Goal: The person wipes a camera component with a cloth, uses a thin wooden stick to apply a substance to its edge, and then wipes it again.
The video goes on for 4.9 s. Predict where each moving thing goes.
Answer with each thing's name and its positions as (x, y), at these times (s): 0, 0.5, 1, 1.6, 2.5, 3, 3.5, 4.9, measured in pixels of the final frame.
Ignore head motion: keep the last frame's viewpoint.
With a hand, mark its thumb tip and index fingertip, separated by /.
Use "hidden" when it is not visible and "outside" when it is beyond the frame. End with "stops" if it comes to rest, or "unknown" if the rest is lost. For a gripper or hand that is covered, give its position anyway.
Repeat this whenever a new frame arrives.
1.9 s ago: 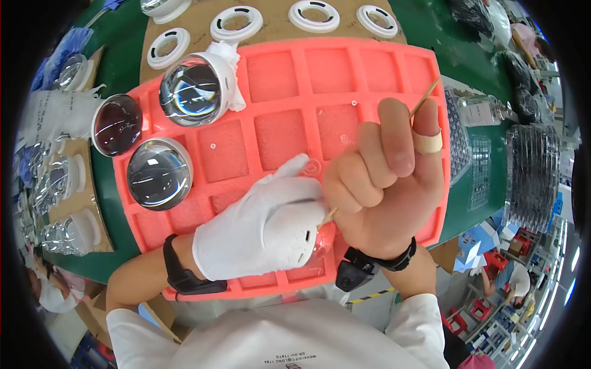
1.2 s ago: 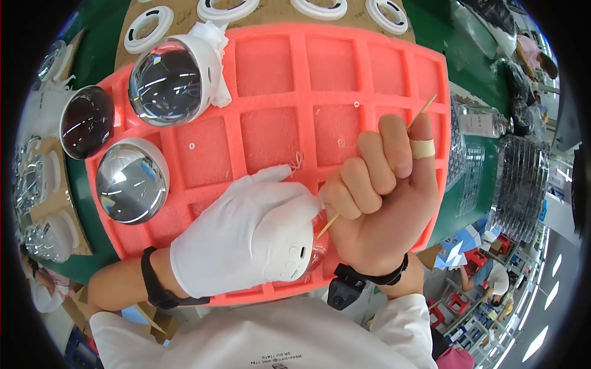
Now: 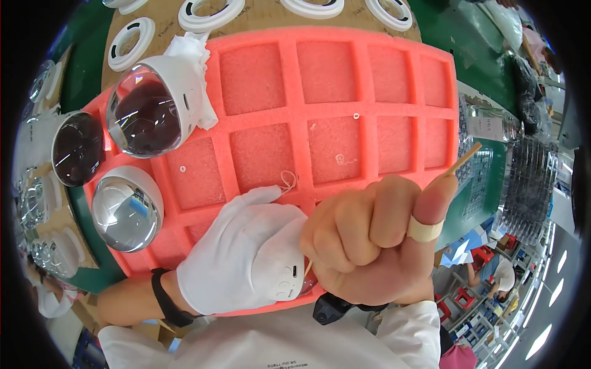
white camera housing with clear dome: (283, 268) (289, 263) (292, 248) (295, 255) (294, 263) (282, 270) (282, 276) (282, 271)
thin wooden stick with bent tip: (390, 208) (393, 208) (401, 141) (399, 151) stops
thin straight wooden stick: hidden hidden (387, 236) (466, 233) (386, 196) (391, 220) (396, 215) (411, 271)
left hand: (287, 259)/(306, 224) (294, 261)/(316, 225) (296, 267)/(308, 221) (294, 275)/(300, 234) (298, 248)/(306, 233) (296, 264)/(308, 238) (294, 272)/(307, 244) (301, 283)/(308, 240)
right hand: (449, 176)/(389, 240) (458, 170)/(407, 253) (432, 169)/(433, 146) (445, 241)/(446, 223) (445, 147)/(406, 216) (452, 180)/(389, 252) (445, 182)/(399, 246) (475, 216)/(405, 269)

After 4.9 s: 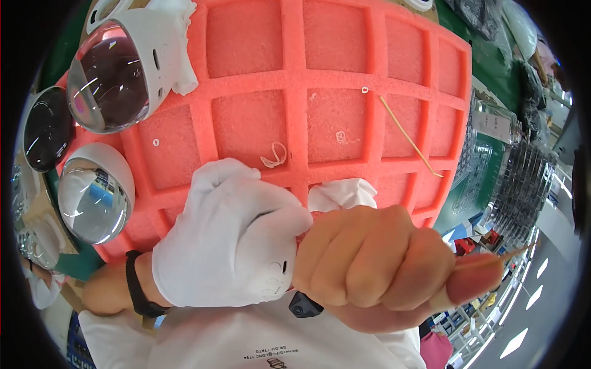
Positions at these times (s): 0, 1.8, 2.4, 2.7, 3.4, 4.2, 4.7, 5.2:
thin straight wooden stick: (411, 272) (400, 222) (401, 227) (399, 226) (401, 230) (397, 228) (404, 247) (399, 245)
left hand: (288, 270)/(299, 227) (281, 242)/(303, 229) (281, 242)/(297, 227) (284, 253)/(301, 226) (288, 275)/(303, 229) (292, 270)/(306, 225) (292, 274)/(307, 228) (296, 273)/(310, 225)
right hand: (484, 223)/(406, 271) (449, 209)/(408, 245) (468, 214)/(405, 252) (455, 214)/(402, 253) (462, 221)/(401, 266) (456, 220)/(395, 263) (474, 250)/(384, 285) (462, 250)/(391, 281)

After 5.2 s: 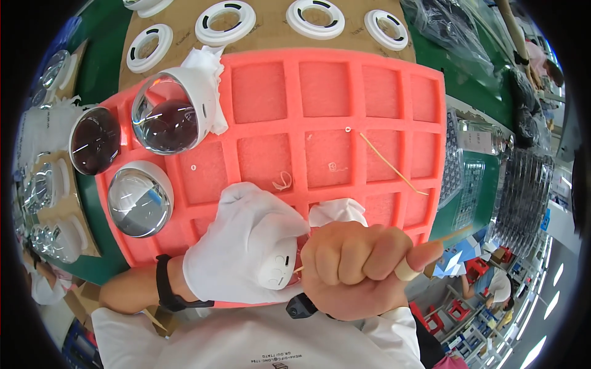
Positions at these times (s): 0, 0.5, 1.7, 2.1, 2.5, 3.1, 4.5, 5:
white camera housing with clear dome: (275, 256) (275, 256) (288, 252) (282, 247) (281, 241) (274, 246) (267, 258) (279, 248)
thin straight wooden stick: (383, 250) (371, 258) (380, 205) (334, 262) (331, 200) (349, 194) (333, 201) (366, 246)
left hand: (298, 280)/(306, 233) (298, 276)/(303, 233) (291, 253)/(311, 228) (289, 264)/(301, 233) (297, 264)/(300, 230) (286, 269)/(299, 227) (281, 275)/(295, 216) (291, 268)/(307, 222)
right hand: (439, 249)/(374, 278) (425, 258)/(356, 279) (436, 173)/(389, 229) (328, 282)/(347, 264) (304, 206)/(335, 213) (309, 205)/(283, 189) (286, 238)/(292, 234) (316, 267)/(318, 230)

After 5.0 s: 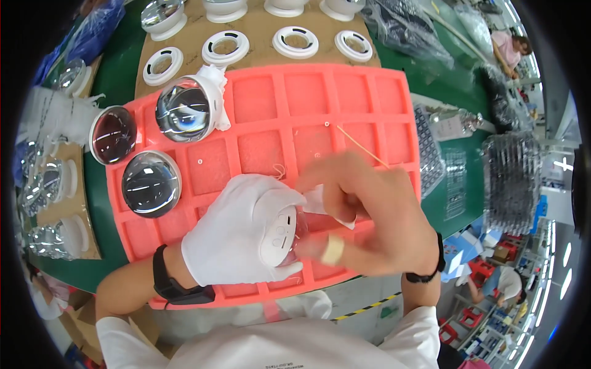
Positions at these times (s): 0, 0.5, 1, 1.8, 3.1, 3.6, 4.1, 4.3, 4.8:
white camera housing with clear dome: (279, 234) (290, 230) (294, 231) (292, 228) (293, 236) (290, 231) (286, 229) (279, 228) (284, 233)
thin straight wooden stick: (356, 208) (343, 273) (343, 257) (353, 251) (338, 242) (385, 263) (408, 185) (390, 128) (326, 142)
left hand: (291, 258)/(302, 203) (294, 260)/(301, 206) (298, 259)/(305, 211) (294, 260)/(309, 211) (292, 258)/(301, 217) (294, 265)/(303, 207) (293, 267)/(309, 208) (273, 254)/(295, 206) (296, 260)/(297, 206)
right hand: (313, 235)/(312, 195) (316, 234)/(313, 225) (317, 231)/(318, 226) (317, 235)/(322, 224) (324, 246)/(324, 246) (350, 265)/(360, 268) (405, 184)/(390, 177) (410, 104)/(364, 116) (354, 100)/(333, 141)

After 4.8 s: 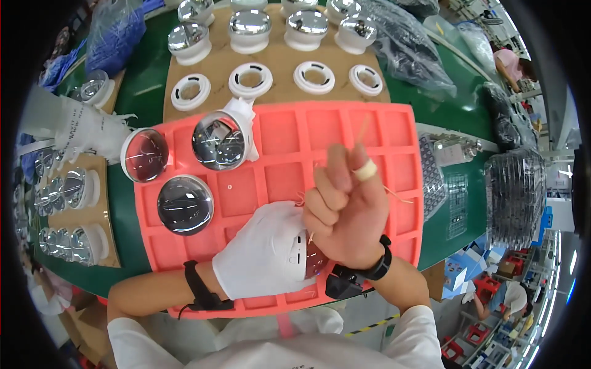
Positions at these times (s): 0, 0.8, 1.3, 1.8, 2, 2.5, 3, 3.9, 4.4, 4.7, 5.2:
white camera housing with clear dome: (299, 253) (295, 264) (292, 269) (293, 266) (287, 270) (301, 265) (298, 273) (302, 279) (311, 270) (312, 278) (311, 272)
thin straight wooden stick: (339, 178) (357, 212) (342, 211) (340, 229) (328, 244) (361, 214) (362, 235) (353, 264) (366, 226) (367, 242) (371, 225)
left hand: (309, 276)/(311, 229) (297, 255)/(306, 230) (307, 270)/(308, 234) (306, 268)/(307, 234) (308, 271)/(308, 238) (302, 251)/(309, 236) (313, 273)/(308, 240) (309, 267)/(301, 244) (310, 272)/(308, 241) (307, 276)/(310, 244) (310, 270)/(308, 239)
right hand: (362, 142)/(345, 178) (399, 174)/(360, 237) (327, 207)/(339, 246) (313, 238)/(314, 247) (316, 272)/(303, 262) (398, 173)/(364, 231) (396, 200)/(352, 258) (410, 212)/(359, 262) (414, 196)/(367, 245) (425, 218)/(365, 259) (422, 199)/(371, 241)

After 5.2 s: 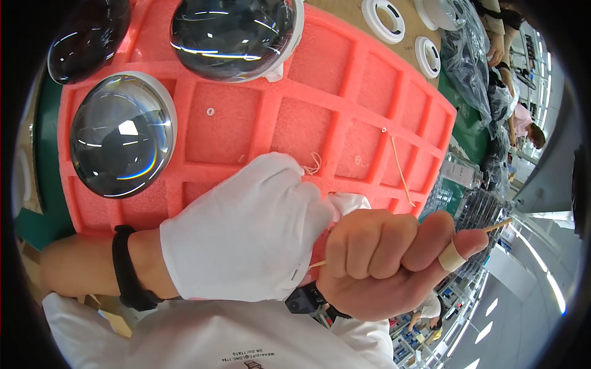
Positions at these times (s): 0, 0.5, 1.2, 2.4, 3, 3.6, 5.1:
white camera housing with clear dome: (298, 264) (292, 270) (286, 275) (288, 272) (297, 258) (304, 264) (313, 255)
thin straight wooden stick: (410, 244) (414, 270) (404, 296) (406, 283) (405, 263) (400, 238) (349, 278)
left hand: (294, 257)/(308, 222) (302, 258)/(296, 234) (291, 260)/(306, 231) (302, 257)/(286, 241) (296, 258)/(281, 240) (296, 271)/(287, 248) (307, 250)/(303, 238)
right hand: (473, 243)/(411, 270) (467, 249)/(399, 274) (467, 330)/(371, 317) (467, 293)/(360, 305) (466, 263)/(392, 286) (447, 239)/(374, 267) (326, 264)/(335, 262)

